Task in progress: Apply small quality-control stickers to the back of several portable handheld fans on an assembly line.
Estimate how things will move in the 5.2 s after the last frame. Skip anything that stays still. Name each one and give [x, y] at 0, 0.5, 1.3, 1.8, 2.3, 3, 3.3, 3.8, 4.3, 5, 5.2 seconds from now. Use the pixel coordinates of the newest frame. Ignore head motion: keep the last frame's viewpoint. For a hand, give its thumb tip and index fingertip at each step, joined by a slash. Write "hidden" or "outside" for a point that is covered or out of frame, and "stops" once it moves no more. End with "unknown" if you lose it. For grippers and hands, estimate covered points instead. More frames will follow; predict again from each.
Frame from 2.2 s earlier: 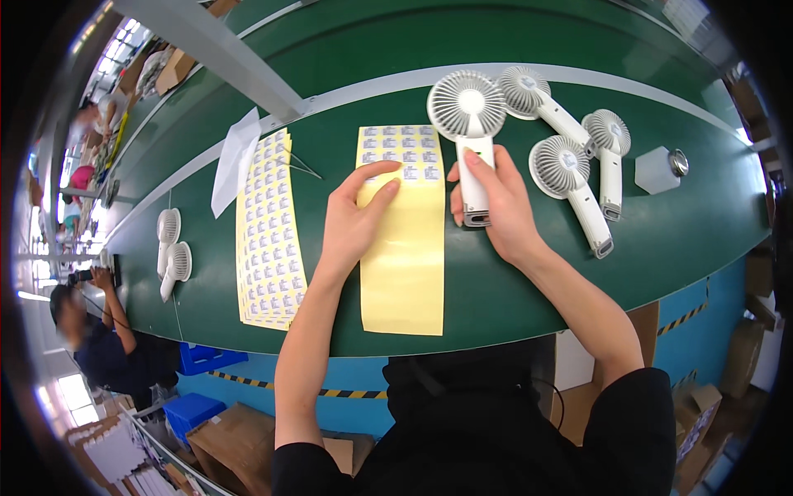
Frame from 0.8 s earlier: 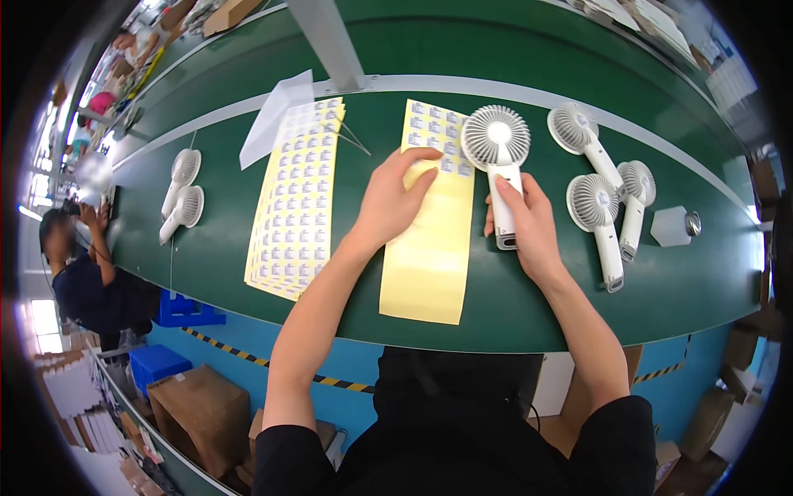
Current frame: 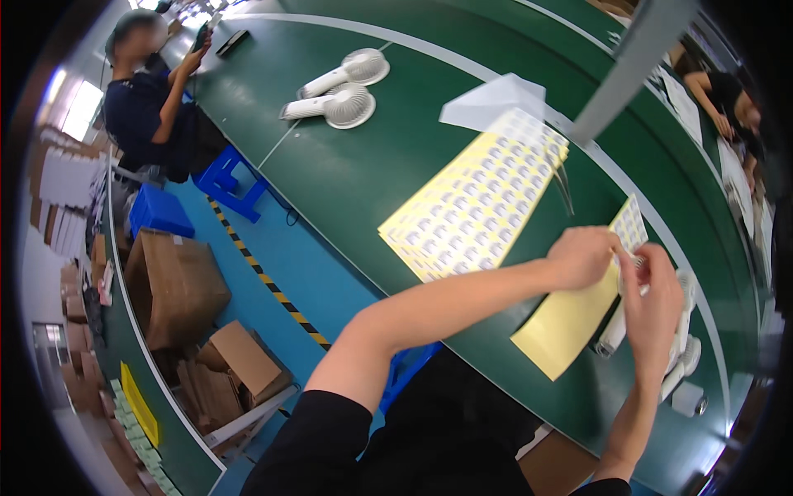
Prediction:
white handheld fan: [623, 312] [634, 295] stops
white handheld fan: [332, 107] [340, 106] [430, 146] [474, 119] [661, 282] [664, 298] [670, 301] [656, 289] stops
white handheld fan: [347, 73] [347, 73] [393, 101] [398, 104] [398, 104] [398, 104] [398, 104] [398, 104] [403, 96] [525, 156] [552, 174]
white handheld fan: hidden hidden hidden hidden hidden [363, 97] [363, 97] [349, 93] [360, 92] [484, 133] [483, 139]
mostly used yellow sticker sheet: [585, 295] [604, 275] [585, 296] [578, 287] [586, 282] [572, 276] [568, 268] stops
left hand: [607, 257]/[612, 254] [613, 259]/[618, 259] [613, 273]/[623, 259] [604, 255]/[609, 247] [600, 246]/[604, 239] [581, 238]/[598, 224] [572, 207]/[579, 184] [364, 112]/[342, 105] [386, 119]/[363, 109] [501, 178]/[477, 143] [555, 216]/[552, 193]
right hand: [622, 256]/[638, 256] [305, 122]/[305, 90] [405, 157]/[454, 165] [467, 146]/[485, 137] [655, 290]/[647, 288] [654, 303]/[648, 304] [660, 304]/[655, 304] [647, 292]/[642, 293] stops

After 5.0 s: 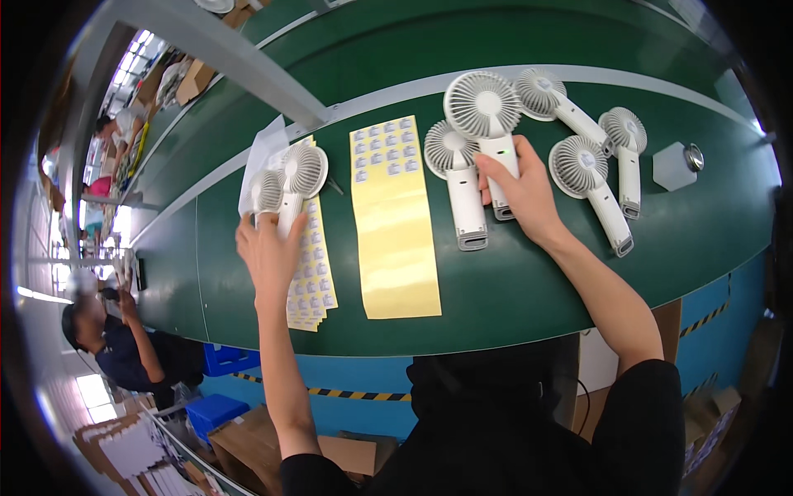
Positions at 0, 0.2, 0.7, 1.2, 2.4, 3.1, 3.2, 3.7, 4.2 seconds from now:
white handheld fan: [458, 176] [458, 176] [458, 176] [443, 181] [486, 157] stops
white handheld fan: [491, 136] [492, 139] [497, 135] [475, 150] [438, 176] [442, 173] [442, 175] [438, 178] [439, 196]
mostly used yellow sticker sheet: [394, 217] [394, 217] [391, 219] [407, 221] [364, 201] [404, 225] [399, 226] [390, 231] [376, 215]
left hand: [298, 217]/[268, 215] [334, 206]/[313, 198] [386, 191]/[347, 174] [387, 196]/[352, 170] [321, 169]/[315, 144] [366, 179]/[370, 168] [372, 181]/[375, 167] [373, 186]/[380, 162] [353, 177]/[344, 147]
right hand: [479, 157]/[488, 155] [478, 160]/[488, 157] [481, 155]/[486, 151] [462, 169]/[471, 163] [449, 203]/[472, 180] [434, 203]/[444, 191] [430, 208]/[443, 195] [426, 204]/[438, 193] [433, 224]/[459, 212]

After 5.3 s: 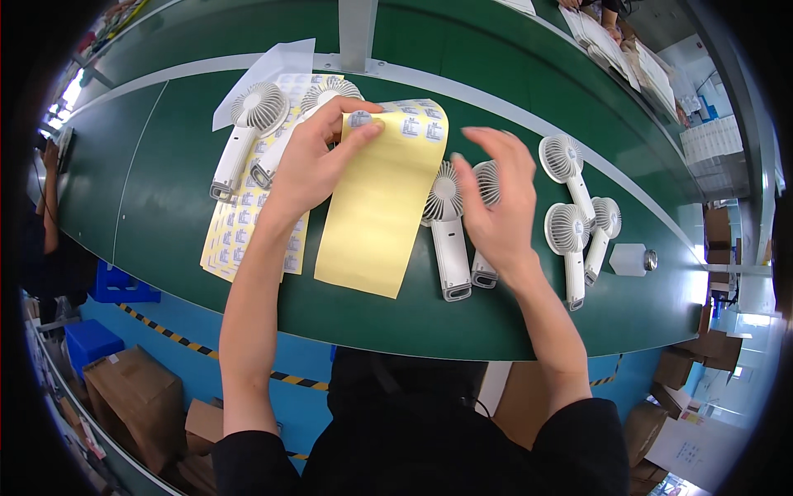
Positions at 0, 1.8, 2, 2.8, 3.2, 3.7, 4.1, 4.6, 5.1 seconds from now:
mostly used yellow sticker sheet: [383, 188] [371, 208] [370, 209] [374, 202] [369, 197] [372, 196] [365, 194] stops
small printed sticker: [359, 120] hidden [440, 190] stops
small printed sticker: [410, 126] [394, 147] [393, 147] [403, 145] [414, 132] [423, 146] [509, 182] [498, 187] [496, 187]
left hand: [378, 127]/[378, 114] [368, 159]/[369, 121] [369, 160]/[368, 121] [376, 153]/[380, 117] [385, 138]/[384, 128] [385, 137]/[381, 125] [370, 130]/[364, 120] [363, 129]/[356, 118] unknown

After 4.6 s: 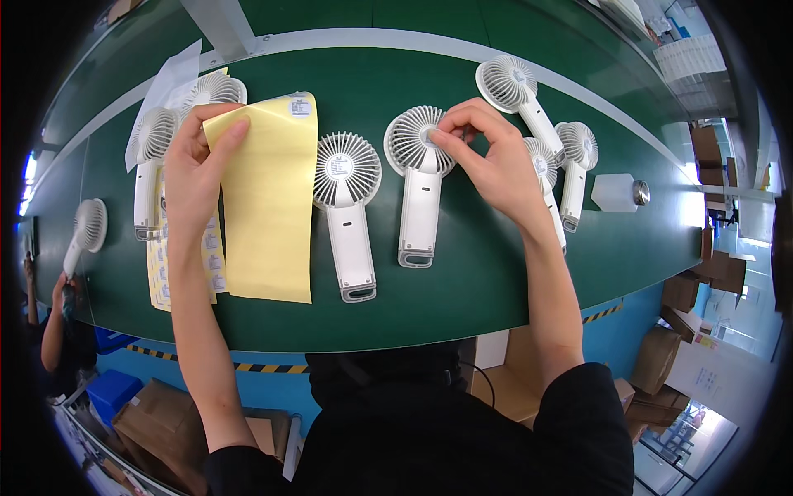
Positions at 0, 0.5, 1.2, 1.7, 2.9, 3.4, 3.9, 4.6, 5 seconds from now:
white handheld fan: [421, 176] [421, 176] [421, 176] [421, 176] [474, 145] [536, 169] stops
white handheld fan: [346, 207] [346, 207] [346, 207] [346, 207] [346, 207] [404, 171] [427, 135] [470, 129] [490, 156]
mostly used yellow sticker sheet: [268, 186] [268, 186] [269, 187] [266, 184] [331, 202] [333, 178] stops
right hand: [436, 138]/[443, 135] [434, 137]/[443, 134] [424, 138]/[438, 112] [432, 108]/[427, 106] [437, 173]/[471, 164] [364, 186]/[374, 155] [401, 117]/[420, 79] [454, 128]/[474, 92] [590, 152]/[674, 105]

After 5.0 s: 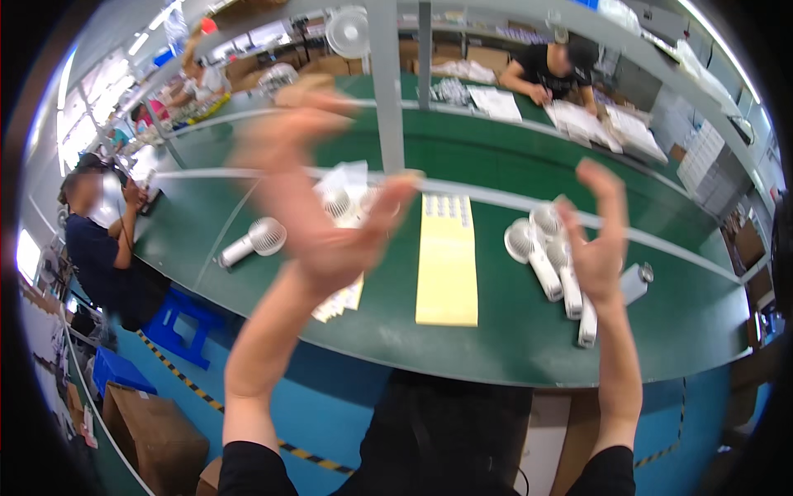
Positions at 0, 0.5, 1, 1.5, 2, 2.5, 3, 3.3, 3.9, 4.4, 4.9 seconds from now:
white handheld fan: [372, 216] [372, 216] [372, 216] [372, 216] [372, 216] [376, 211] [429, 196] [517, 208] [494, 248] [487, 251] [467, 262]
metal tweezers: hidden hidden hidden hidden hidden [397, 220] [397, 220] [397, 220] [384, 196] stops
left hand: [401, 198]/[378, 153] [288, 100]/[241, 40] unknown

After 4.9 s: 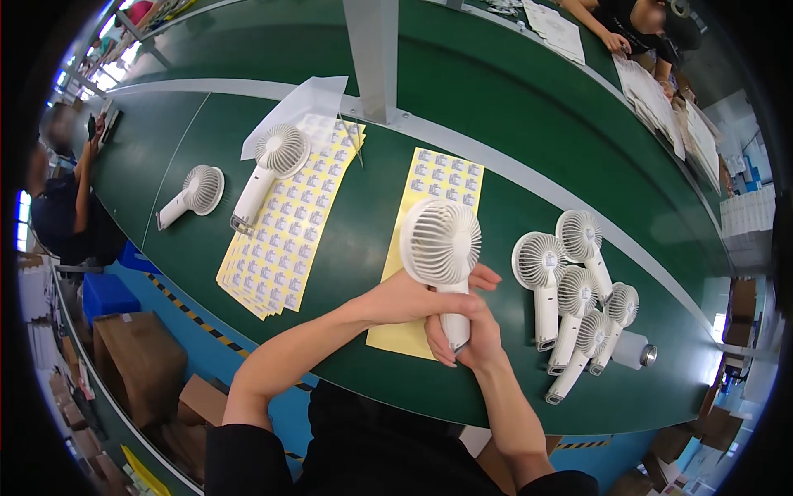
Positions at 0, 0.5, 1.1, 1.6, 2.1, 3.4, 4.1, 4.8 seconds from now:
white handheld fan: [447, 270] [444, 268] [469, 253] [473, 251] [453, 264] [442, 236] stops
white handheld fan: [268, 174] [268, 174] [268, 174] [268, 174] [268, 174] [459, 217] [447, 248] [425, 265]
mostly used yellow sticker sheet: [425, 252] [425, 252] [425, 252] [425, 259] [399, 220] [393, 227] [385, 227] [374, 223]
left hand: [473, 303]/[488, 260] [464, 287]/[477, 261] [444, 246]/[444, 222] [434, 232]/[431, 192] [393, 179]/[412, 168] [386, 196]/[401, 184] [377, 192]/[397, 188] [366, 179]/[383, 168]
right hand: [458, 299]/[430, 294] [441, 303]/[425, 289] [450, 282]/[460, 274] [468, 264]/[463, 265] [446, 219]/[461, 217] [461, 243]/[451, 237] [440, 278]/[436, 262] [418, 295]/[426, 283]

